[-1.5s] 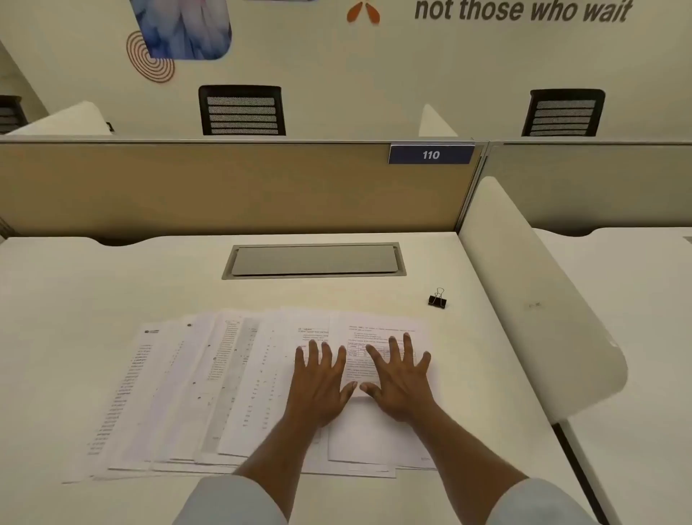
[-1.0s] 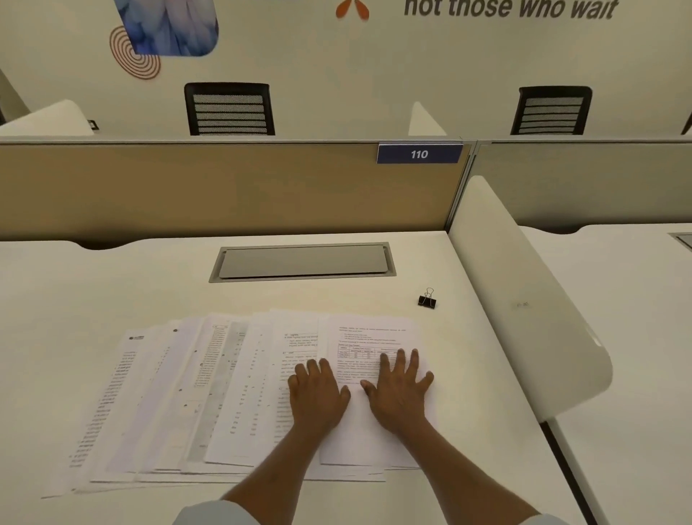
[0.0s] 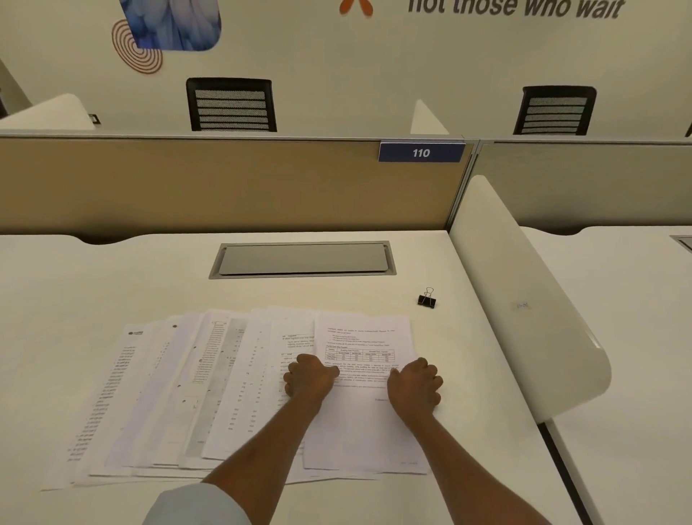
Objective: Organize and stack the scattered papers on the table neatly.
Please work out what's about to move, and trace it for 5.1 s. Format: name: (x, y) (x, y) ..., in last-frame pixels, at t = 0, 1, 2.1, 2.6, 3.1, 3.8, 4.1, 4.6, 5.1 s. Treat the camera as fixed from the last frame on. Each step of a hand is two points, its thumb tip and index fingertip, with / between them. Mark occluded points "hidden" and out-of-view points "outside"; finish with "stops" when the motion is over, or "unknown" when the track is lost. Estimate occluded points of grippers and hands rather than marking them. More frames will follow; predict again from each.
stack of printed white papers: (360, 391) (326, 396) (310, 388) (286, 381) (272, 380) (251, 387) (240, 388) (230, 385) (226, 359)
left hand: (338, 371)/(313, 369) (288, 378)/(284, 370) (269, 363)/(271, 352) (262, 355)/(256, 348) (267, 359)/(258, 349) (239, 368)/(231, 362) (233, 365)/(218, 350) (231, 370)/(226, 353) (233, 363)/(239, 338)
right hand: (394, 371)/(416, 373) (368, 376)/(374, 371) (356, 375)/(364, 369) (341, 374)/(350, 360) (331, 368)/(347, 364) (316, 372)/(324, 366) (298, 370)/(316, 358) (288, 371)/(292, 363) (291, 355)/(296, 334)

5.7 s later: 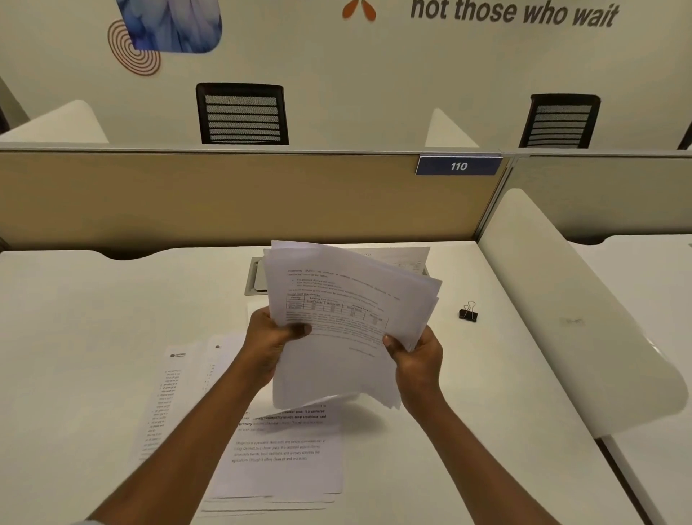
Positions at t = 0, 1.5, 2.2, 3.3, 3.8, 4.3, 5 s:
stack of printed white papers: (344, 327) (302, 382) (303, 380) (357, 346) (351, 358) stops
left hand: (316, 332)/(310, 309) (273, 358)/(258, 353) (281, 364)/(276, 345) (327, 351)/(320, 332) (323, 361)/(311, 336) (321, 361)/(314, 344) (322, 370)/(313, 349)
right hand: (385, 340)/(392, 323) (332, 355)/(336, 350) (334, 359)/(332, 348) (392, 369)/(400, 354) (390, 382)/(395, 356) (384, 383)/(387, 369) (418, 275)/(421, 274)

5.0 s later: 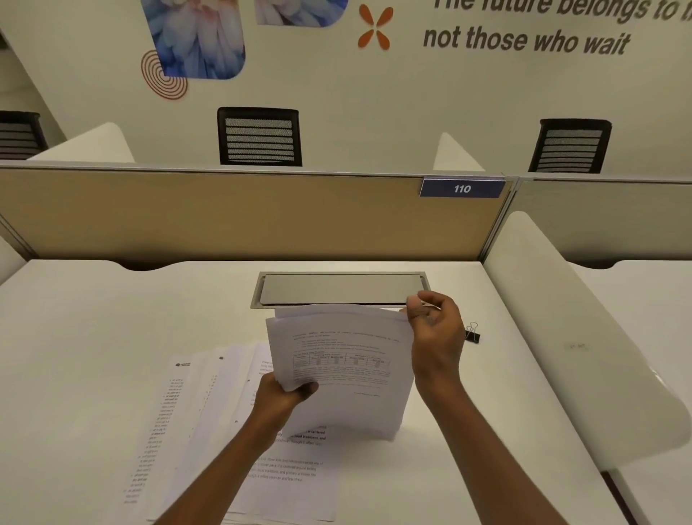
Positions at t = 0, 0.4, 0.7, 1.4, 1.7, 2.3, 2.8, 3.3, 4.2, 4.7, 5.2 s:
stack of printed white papers: (344, 371) (343, 372) (344, 371) (316, 415) (302, 426) (286, 425) (280, 423) (267, 425) (250, 425) (246, 426) (231, 431)
left hand: (319, 384)/(310, 363) (322, 387)/(312, 362) (318, 379)/(311, 360) (270, 375)/(272, 379) (255, 395)/(256, 406) (247, 392)/(245, 394) (247, 400)/(238, 378) (236, 413)/(223, 396) (218, 420)/(196, 396) (222, 412)/(208, 403) (209, 415)/(188, 404)
right hand: (411, 294)/(415, 293) (401, 305)/(411, 302) (407, 331)/(410, 318) (355, 418)/(350, 399) (345, 427)/(345, 417) (331, 426)/(328, 420) (318, 420)/(329, 388) (317, 421)/(317, 409) (286, 419)/(290, 398) (293, 419)/(297, 407) (278, 421)/(288, 399)

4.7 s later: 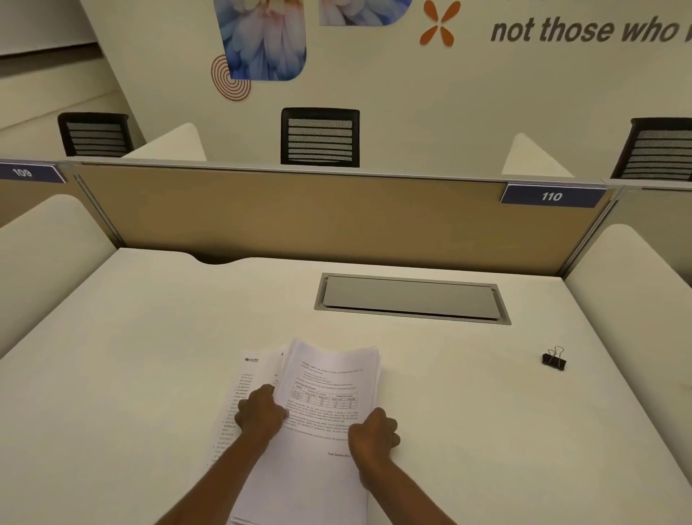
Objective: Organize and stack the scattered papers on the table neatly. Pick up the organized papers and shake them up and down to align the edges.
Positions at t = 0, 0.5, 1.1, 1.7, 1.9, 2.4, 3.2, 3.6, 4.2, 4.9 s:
stack of printed white papers: (313, 431) (299, 434) (286, 431) (274, 432) (267, 433) (267, 433) (363, 361) (405, 373) (406, 366) (415, 367)
left hand: (289, 412)/(275, 401) (277, 414)/(257, 400) (263, 415)/(259, 400) (249, 410)/(233, 391) (244, 413)/(221, 387) (245, 424)/(251, 404) (333, 366)/(325, 344) (377, 370)/(365, 347) (383, 360)/(368, 345) (383, 271)/(342, 290)
right hand: (362, 431)/(365, 418) (347, 431)/(356, 408) (326, 421)/(333, 411) (311, 415)/(326, 395) (304, 418)/(315, 393) (296, 413)/(311, 402) (402, 367)/(408, 354) (444, 384)/(456, 368) (441, 367)/(450, 349) (438, 372)/(446, 357)

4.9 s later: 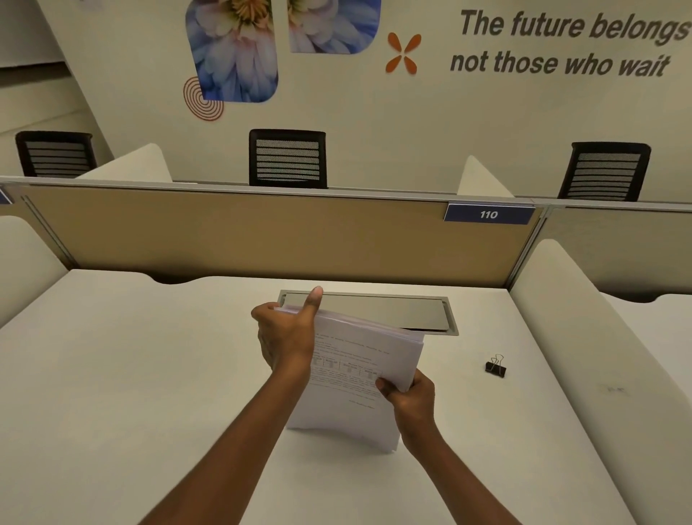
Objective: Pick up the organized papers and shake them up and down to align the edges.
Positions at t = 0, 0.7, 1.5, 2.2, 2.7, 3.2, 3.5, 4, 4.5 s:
stack of printed white papers: (348, 379) (340, 377) (349, 368) (350, 364) (342, 368) (351, 370) (360, 377) (342, 361) (353, 354)
left hand: (316, 287)/(279, 307) (306, 325)/(286, 315) (326, 354)/(318, 344) (324, 350)/(321, 347) (274, 317)/(270, 293) (307, 354)/(303, 331) (310, 354)/(311, 347) (285, 343)/(287, 337) (313, 359)/(306, 358)
right hand: (374, 384)/(380, 368) (373, 380)/(376, 371) (378, 368)/(382, 363) (376, 377)/(381, 367) (385, 361)/(383, 354) (380, 350)/(379, 347) (379, 350)/(379, 345) (440, 329)/(424, 323) (398, 378)/(407, 387)

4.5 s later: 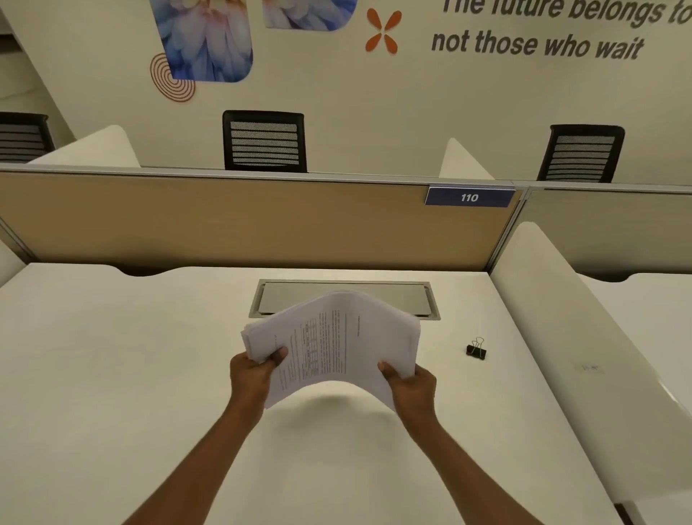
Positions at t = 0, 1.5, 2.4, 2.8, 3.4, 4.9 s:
stack of printed white papers: (333, 343) (329, 375) (336, 380) (334, 368) (339, 361) (345, 373)
left hand: (291, 350)/(283, 350) (274, 352)/(267, 354) (279, 370)/(261, 349) (290, 366)/(281, 358) (292, 361)/(290, 361) (326, 300)/(313, 286)
right hand: (379, 366)/(388, 375) (384, 401)/(392, 400) (386, 400)/(394, 399) (387, 396)/(393, 390) (385, 396)/(394, 396) (378, 362)/(375, 351)

